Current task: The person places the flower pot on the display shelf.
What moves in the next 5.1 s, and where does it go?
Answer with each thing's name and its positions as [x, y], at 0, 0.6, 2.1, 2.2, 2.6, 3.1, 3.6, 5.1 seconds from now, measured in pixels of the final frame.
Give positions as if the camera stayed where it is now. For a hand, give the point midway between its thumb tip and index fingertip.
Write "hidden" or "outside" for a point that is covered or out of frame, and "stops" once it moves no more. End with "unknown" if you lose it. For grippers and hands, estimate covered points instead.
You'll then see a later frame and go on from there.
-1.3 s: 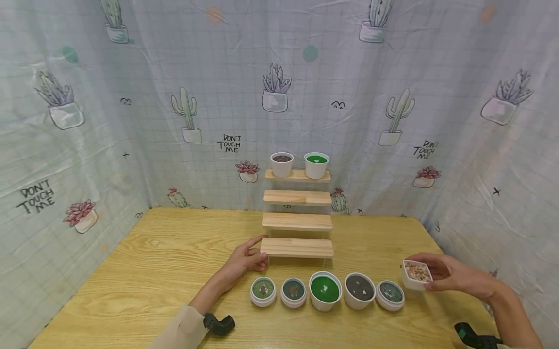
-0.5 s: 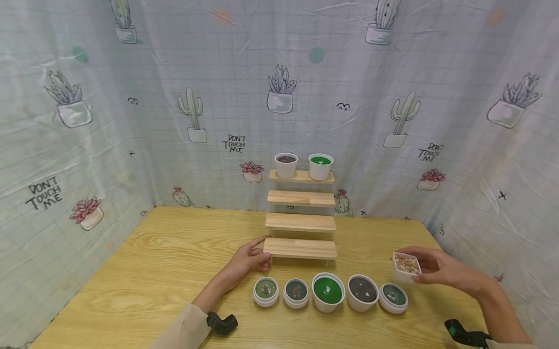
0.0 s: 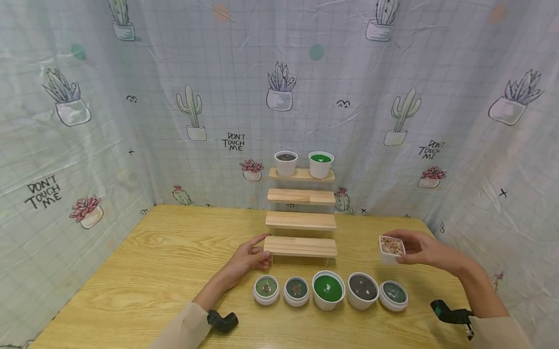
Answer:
small square white pot with pebbles: [391, 249] [376, 237] [331, 210] [330, 208] [322, 202] [311, 195] [299, 192] [285, 188]
right hand: [389, 247] [373, 235] [328, 209] [327, 208] [319, 202] [308, 193] [296, 193] [284, 186]

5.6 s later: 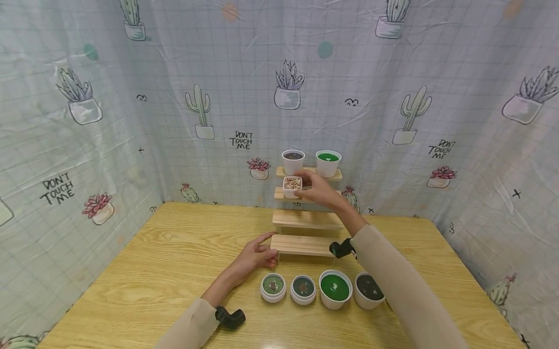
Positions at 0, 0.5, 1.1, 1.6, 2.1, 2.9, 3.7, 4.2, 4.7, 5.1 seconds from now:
right hand: [292, 184] [294, 184] [294, 182] [295, 182] [299, 183] [329, 201] [366, 231] [375, 254] [383, 271] [388, 275]

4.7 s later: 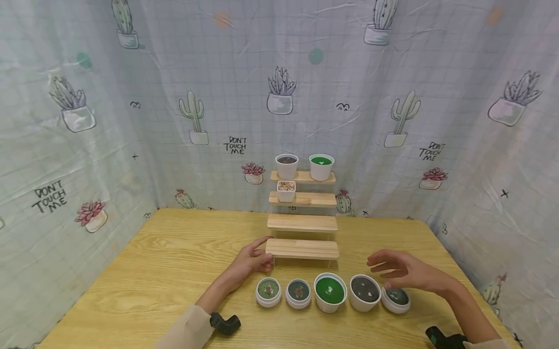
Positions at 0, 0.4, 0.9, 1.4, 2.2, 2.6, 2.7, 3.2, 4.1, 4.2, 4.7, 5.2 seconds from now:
small round white pot with blue-green filling: [396, 299] [396, 299] [396, 299] [396, 298] [396, 299] [396, 298] [396, 299] [397, 295] [396, 282] [396, 281] [394, 279] [391, 274]
right hand: [376, 272] [382, 276] [389, 286] [393, 292] [394, 296] [396, 298] [395, 297] [395, 293] [394, 279] [394, 279] [392, 276] [388, 270]

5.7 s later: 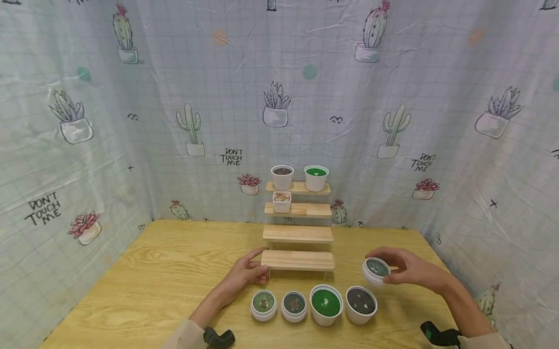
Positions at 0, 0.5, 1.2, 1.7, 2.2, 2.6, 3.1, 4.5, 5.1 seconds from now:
small round white pot with blue-green filling: [376, 270] [368, 256] [354, 240] [349, 231] [343, 222] [335, 215] [330, 209] [322, 202] [319, 202]
right hand: [374, 268] [365, 253] [351, 238] [346, 230] [339, 220] [331, 213] [326, 207] [319, 199] [316, 200]

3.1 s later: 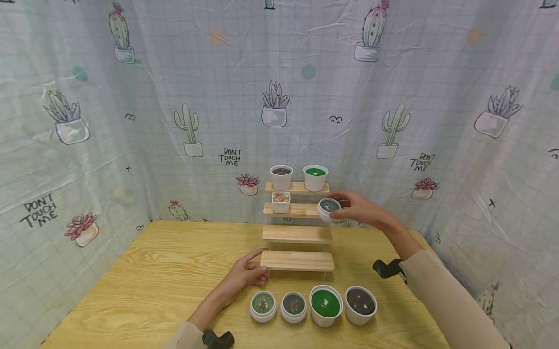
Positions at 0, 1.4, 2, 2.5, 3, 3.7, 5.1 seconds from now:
small round white pot with blue-green filling: [329, 209] [322, 202] [318, 203] stops
right hand: [326, 208] [318, 199] [316, 200] [314, 201] [314, 201] [328, 209] [351, 266]

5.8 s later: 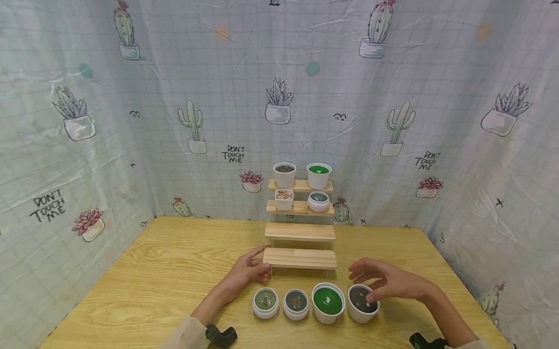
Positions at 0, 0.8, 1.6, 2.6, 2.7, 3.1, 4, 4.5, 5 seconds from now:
large round white pot with dark gray filling: [362, 302] [362, 302] [362, 303] [362, 293] [362, 292] [361, 288] [356, 276] [353, 265] [341, 255]
right hand: [357, 284] [357, 299] [360, 307] [358, 292] [358, 290] [357, 286] [350, 273] [346, 262] [336, 253]

